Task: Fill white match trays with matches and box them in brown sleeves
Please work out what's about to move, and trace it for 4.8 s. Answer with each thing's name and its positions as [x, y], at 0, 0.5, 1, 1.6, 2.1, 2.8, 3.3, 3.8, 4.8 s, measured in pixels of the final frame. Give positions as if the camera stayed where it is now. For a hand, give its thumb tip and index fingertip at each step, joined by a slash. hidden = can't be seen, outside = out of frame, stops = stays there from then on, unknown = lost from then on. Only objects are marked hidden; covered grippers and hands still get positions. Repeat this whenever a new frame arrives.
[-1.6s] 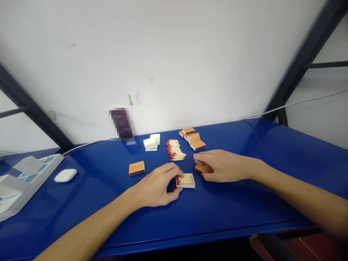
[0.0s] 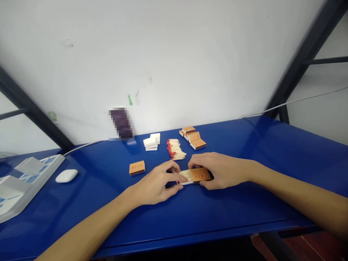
brown matchbox sleeve: [200, 174] [196, 173] [195, 175] [189, 178] [186, 180] [183, 180] [182, 179] [136, 155] [135, 167]
white tray full of matches: [185, 177] [183, 177] [182, 178] [179, 181] [177, 183] hidden hidden hidden hidden
left hand: [181, 186]/[189, 183] [181, 186]/[189, 173] [183, 190]/[186, 172] [187, 194]/[189, 177] [188, 200]/[184, 178] [186, 199]/[186, 178] [184, 190]/[184, 177] [136, 163]/[140, 153] [151, 148]/[148, 135]
right hand: [204, 183]/[196, 175] [198, 182]/[189, 173] [194, 186]/[185, 173] [191, 187]/[185, 178] [195, 186]/[183, 179] [189, 187]/[175, 174] [187, 188]/[172, 162] [189, 184]/[173, 161] [191, 162]/[184, 163]

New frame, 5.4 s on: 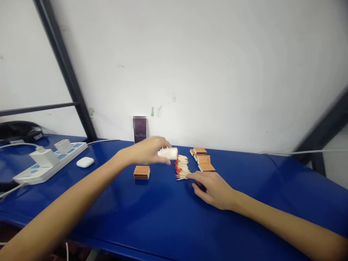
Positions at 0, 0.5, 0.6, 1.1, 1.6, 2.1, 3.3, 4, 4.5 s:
white match tray: [168, 153] [188, 207] [188, 210] stops
left hand: [170, 164]/[170, 152] [188, 221]/[190, 196] [188, 209]/[193, 188] [172, 180]/[189, 174] [174, 182]/[189, 175] [175, 182]/[189, 177] [176, 182]/[186, 178] stops

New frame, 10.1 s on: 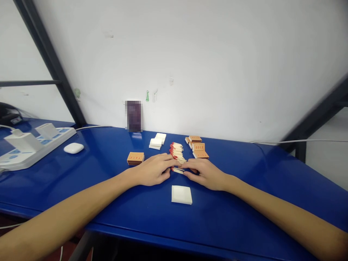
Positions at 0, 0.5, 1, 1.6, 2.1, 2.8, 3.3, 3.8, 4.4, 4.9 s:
left hand: [169, 170]/[182, 167] [169, 169]/[183, 168] [167, 166]/[179, 165] [168, 162]/[175, 163] [170, 161]/[178, 160] [171, 164]/[179, 164] [169, 164]/[177, 164] [169, 165]/[179, 164] [168, 167]/[181, 168] [169, 166]/[181, 165]
right hand: [183, 173]/[177, 169] [185, 172]/[176, 169] [188, 168]/[182, 167] [189, 168]/[182, 167] [189, 168]/[182, 167] [189, 169]/[182, 169] stops

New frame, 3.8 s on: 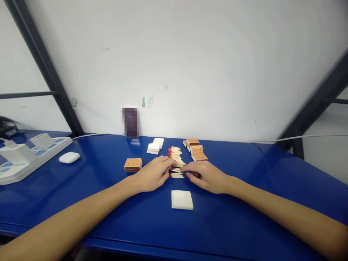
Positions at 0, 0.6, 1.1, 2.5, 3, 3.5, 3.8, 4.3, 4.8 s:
left hand: [168, 169]/[177, 168] [166, 171]/[180, 172] [168, 171]/[180, 169] [176, 176]/[178, 174] [177, 180]/[179, 178] stops
right hand: [188, 174]/[179, 173] [188, 174]/[180, 174] [188, 174]/[180, 172] [188, 174]/[177, 171] [186, 175]/[179, 174] [188, 178]/[182, 178] [188, 177]/[183, 178] [185, 176]/[183, 180] [181, 179]/[182, 181]

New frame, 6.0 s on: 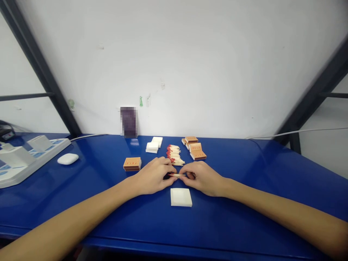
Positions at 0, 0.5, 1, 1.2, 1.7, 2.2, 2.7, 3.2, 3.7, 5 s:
white match tray: [181, 197] [181, 197] [181, 197] [181, 197] [181, 198] [182, 192] [178, 186] [177, 189] [178, 189] [176, 184]
small bunch of red-tipped matches: [177, 175] [177, 175] [179, 177] [180, 185] [180, 196] [182, 194] [178, 191] [177, 190] [177, 190] [176, 187]
left hand: [178, 178]/[176, 177] [177, 176]/[174, 177] [176, 179]/[175, 180] [177, 189]/[175, 188] [175, 209]/[176, 195] [176, 202]/[182, 188] [172, 193]/[179, 182] [179, 202]/[185, 195] [178, 200]/[183, 193] [171, 192]/[169, 186]
right hand: [181, 178]/[182, 181] [181, 178]/[181, 179] [182, 180]/[183, 182] [183, 188]/[186, 191] [186, 197]/[190, 201] [189, 181]/[189, 187] [182, 177]/[178, 176] [185, 177]/[185, 180] [185, 177]/[186, 179] [184, 172]/[186, 176]

